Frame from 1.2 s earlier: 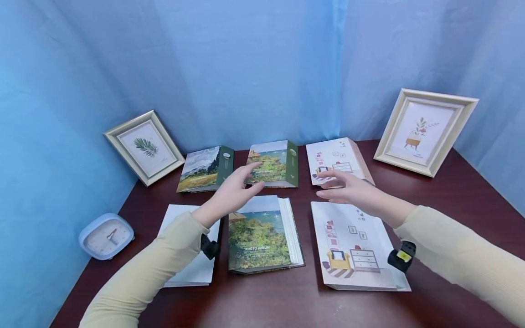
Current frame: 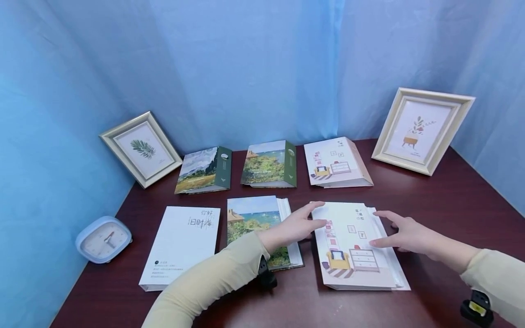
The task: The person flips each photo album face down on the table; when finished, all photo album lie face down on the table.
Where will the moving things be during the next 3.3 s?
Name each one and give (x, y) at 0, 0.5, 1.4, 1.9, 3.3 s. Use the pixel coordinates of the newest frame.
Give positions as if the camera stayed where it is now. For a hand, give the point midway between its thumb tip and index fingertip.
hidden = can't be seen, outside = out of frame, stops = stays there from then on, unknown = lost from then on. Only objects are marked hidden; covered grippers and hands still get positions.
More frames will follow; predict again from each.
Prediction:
large pink photo album with furniture illustration: (358, 244) (353, 242) (340, 237) (328, 227) (335, 225)
left hand: (330, 210) (330, 216) (323, 208) (317, 194) (330, 202)
right hand: (375, 226) (367, 229) (350, 225) (340, 219) (344, 201)

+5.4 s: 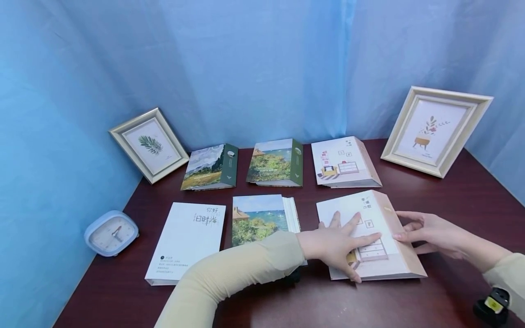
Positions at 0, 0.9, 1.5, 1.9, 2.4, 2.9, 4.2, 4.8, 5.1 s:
left hand: (376, 256) (372, 253) (363, 250) (353, 224) (326, 210) (283, 196) (253, 214) (248, 212) (249, 209)
right hand: (396, 223) (395, 220) (397, 220) (389, 211) (359, 199) (314, 198) (283, 219) stops

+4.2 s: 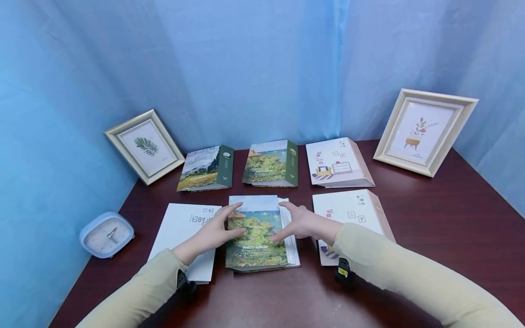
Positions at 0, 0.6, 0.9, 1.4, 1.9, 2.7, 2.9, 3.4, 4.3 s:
large green photo album with coastal painting: (261, 232) (257, 232) (255, 230) (250, 230) (242, 228) (238, 227) (239, 226) (245, 225) (255, 225)
left hand: (249, 214) (245, 212) (245, 209) (239, 205) (232, 200) (234, 192) (236, 192) (243, 193) (253, 204)
right hand: (278, 219) (277, 220) (276, 220) (270, 223) (263, 222) (250, 221) (250, 212) (258, 198) (269, 200)

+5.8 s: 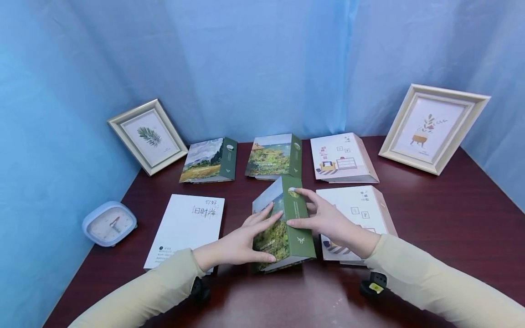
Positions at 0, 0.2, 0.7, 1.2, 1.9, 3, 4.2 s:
large green photo album with coastal painting: (281, 224) (279, 225) (275, 223) (273, 223) stops
right hand: (294, 203) (293, 205) (293, 207) (294, 210) (295, 207) (273, 207) (226, 219)

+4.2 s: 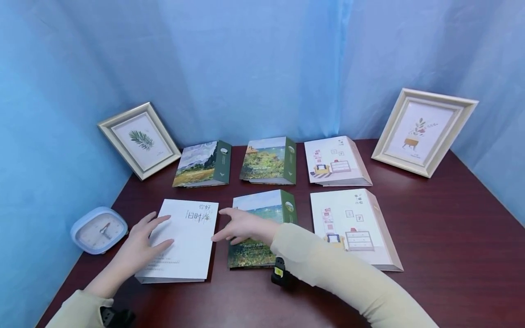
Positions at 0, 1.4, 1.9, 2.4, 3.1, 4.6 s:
white photo album with Chinese lettering: (179, 240) (176, 240) (175, 238) (171, 234) (162, 231) (190, 225)
left hand: (177, 229) (166, 224) (161, 224) (157, 217) (155, 210) (194, 234)
right hand: (221, 223) (208, 230) (208, 226) (205, 228) (187, 211) (206, 209)

